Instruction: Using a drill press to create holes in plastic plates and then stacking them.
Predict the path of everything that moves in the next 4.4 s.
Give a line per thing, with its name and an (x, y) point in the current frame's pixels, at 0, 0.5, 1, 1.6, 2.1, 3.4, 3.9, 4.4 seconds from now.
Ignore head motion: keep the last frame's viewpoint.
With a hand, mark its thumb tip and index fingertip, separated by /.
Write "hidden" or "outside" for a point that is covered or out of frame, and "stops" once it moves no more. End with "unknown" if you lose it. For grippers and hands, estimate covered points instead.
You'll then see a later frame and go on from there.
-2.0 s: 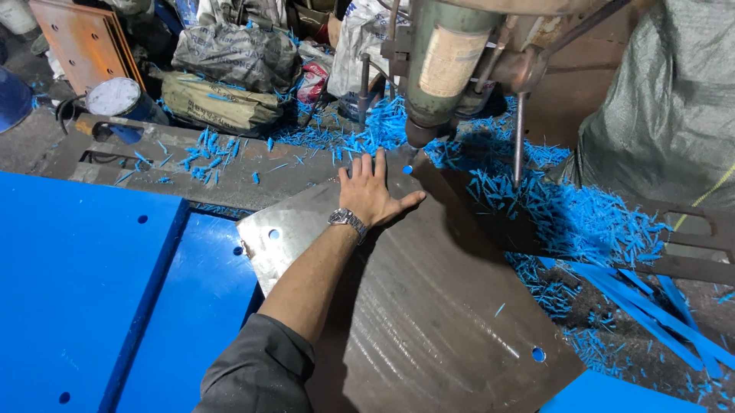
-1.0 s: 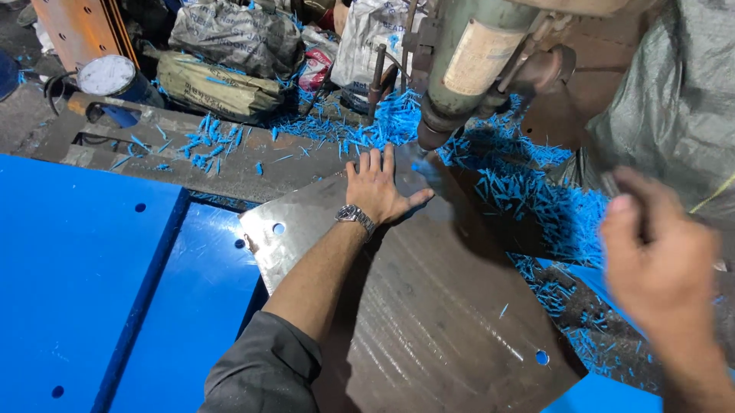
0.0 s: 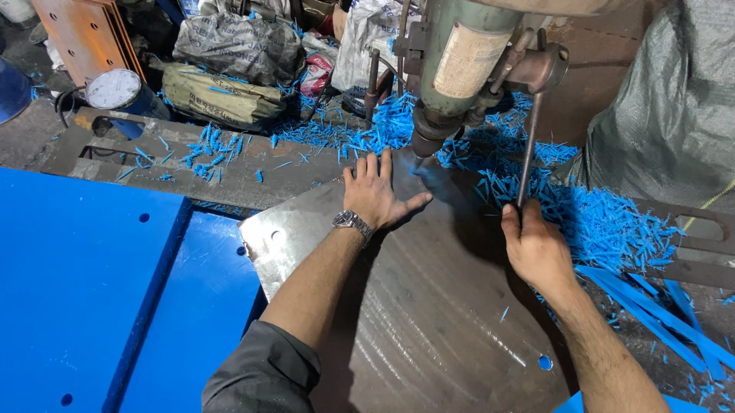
steel template plate on blue plastic plate: (416, 307) (416, 307) (415, 308) (407, 261) (406, 301) (413, 280) (405, 273) (402, 270)
drill press feed handle: (536, 115) (532, 110) (526, 110) (526, 114) (519, 108) (537, 110) (530, 116) (515, 131)
right hand: (504, 210)/(517, 217) (499, 210)/(516, 214) (487, 197)/(507, 203) (497, 189)/(513, 200) (473, 185)/(488, 181) (487, 138)/(503, 130) (488, 129)/(495, 126) (481, 120)/(491, 126)

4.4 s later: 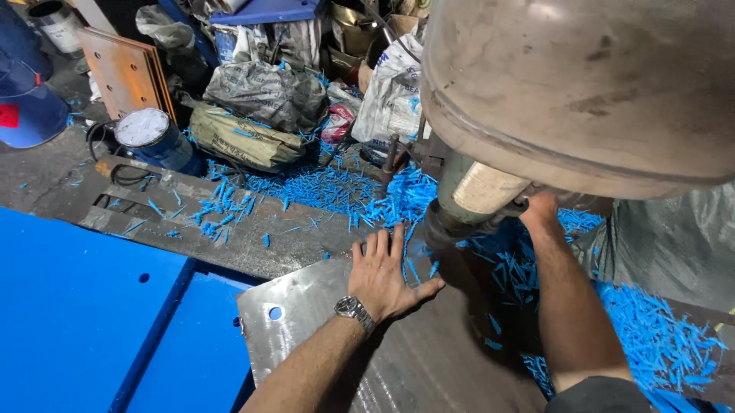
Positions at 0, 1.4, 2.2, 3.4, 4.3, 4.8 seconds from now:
steel template plate on blue plastic plate: (411, 361) (410, 387) (413, 395) (408, 391) (404, 395) (402, 376)
drill press feed handle: (549, 197) (579, 196) (581, 183) (581, 201) (571, 183) (576, 187)
left hand: (441, 282)/(397, 224) (440, 287)/(396, 226) (438, 284)/(396, 221) (435, 280)/(390, 221) (436, 283)/(392, 224) (416, 238)/(385, 225)
right hand: (512, 186)/(522, 191) (732, 90)/(723, 63) outside outside (687, 93)/(651, 91) (584, 319)/(553, 375)

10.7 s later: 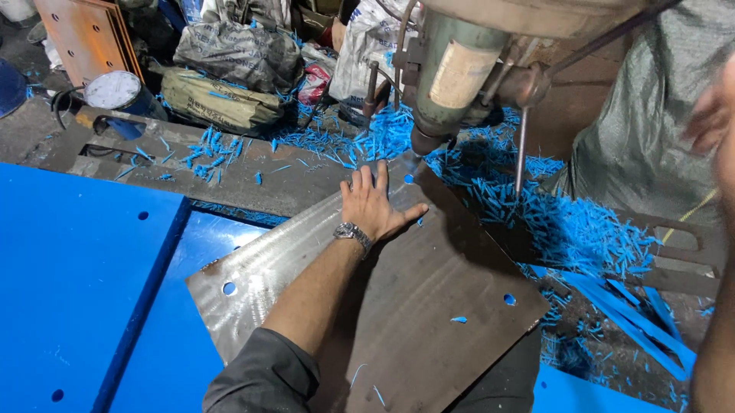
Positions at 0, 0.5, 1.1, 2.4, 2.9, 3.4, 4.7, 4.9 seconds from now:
steel template plate on blue plastic plate: (374, 304) (373, 305) (375, 304) (374, 300) (377, 297) (378, 296) (382, 283) (382, 278)
drill press feed handle: (531, 96) (568, 94) (535, 119) (529, 117) (533, 113) (527, 111) (522, 112) (519, 111)

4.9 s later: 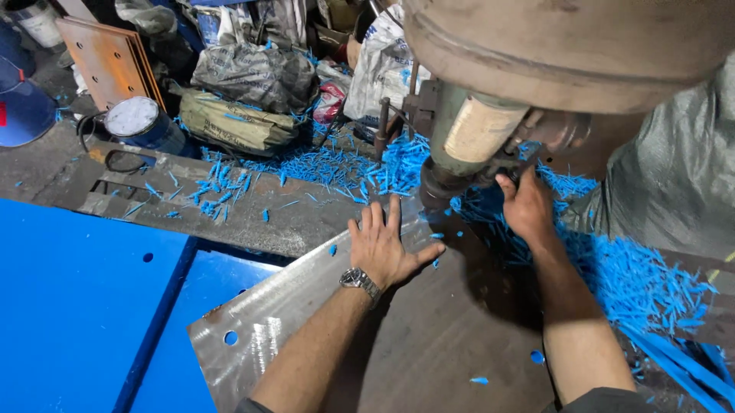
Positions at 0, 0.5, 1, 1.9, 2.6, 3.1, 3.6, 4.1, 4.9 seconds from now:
drill press feed handle: (551, 140) (553, 145) (562, 162) (565, 145) (573, 137) (571, 139) (569, 141) (566, 145) (574, 134)
right hand: (498, 171)/(514, 168) (514, 164)/(521, 158) (514, 165)/(525, 169) (631, 108)/(638, 40) outside unknown

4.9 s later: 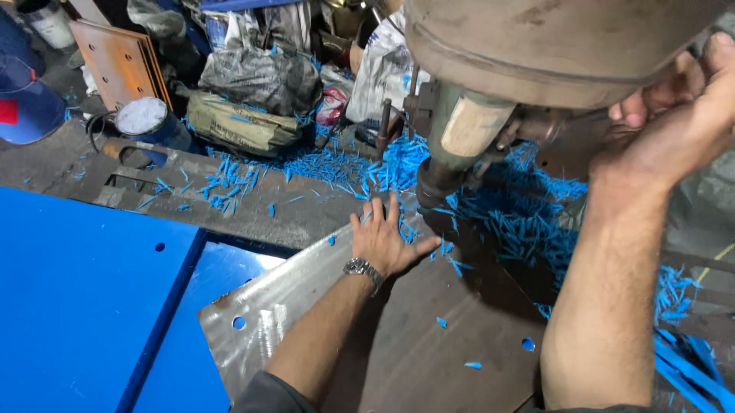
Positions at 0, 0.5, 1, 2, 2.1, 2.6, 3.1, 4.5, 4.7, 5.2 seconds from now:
steel template plate on blue plastic plate: (385, 327) (382, 327) (381, 322) (381, 330) (383, 328) (380, 331) (387, 354) (376, 360) (375, 365) (375, 367)
drill press feed handle: (549, 124) (545, 125) (546, 120) (552, 140) (554, 142) (536, 141) (541, 125) stops
left hand: (440, 242)/(390, 190) (437, 242)/(387, 191) (437, 237)/(386, 186) (437, 243)/(391, 195) (438, 243)/(393, 196) (436, 245)/(392, 198) (429, 262)/(395, 218) (241, 367)/(216, 352) (236, 371)/(213, 355) (236, 376)/(210, 365)
right hand: (731, 58)/(673, 61) (714, 82)/(672, 122) (707, 93)/(666, 135) (545, 123)/(555, 108) (524, 152)/(539, 130) (540, 177)/(510, 205) (399, 393)/(398, 368) (456, 277)/(467, 248) (456, 274)/(467, 250) (450, 243)/(455, 231)

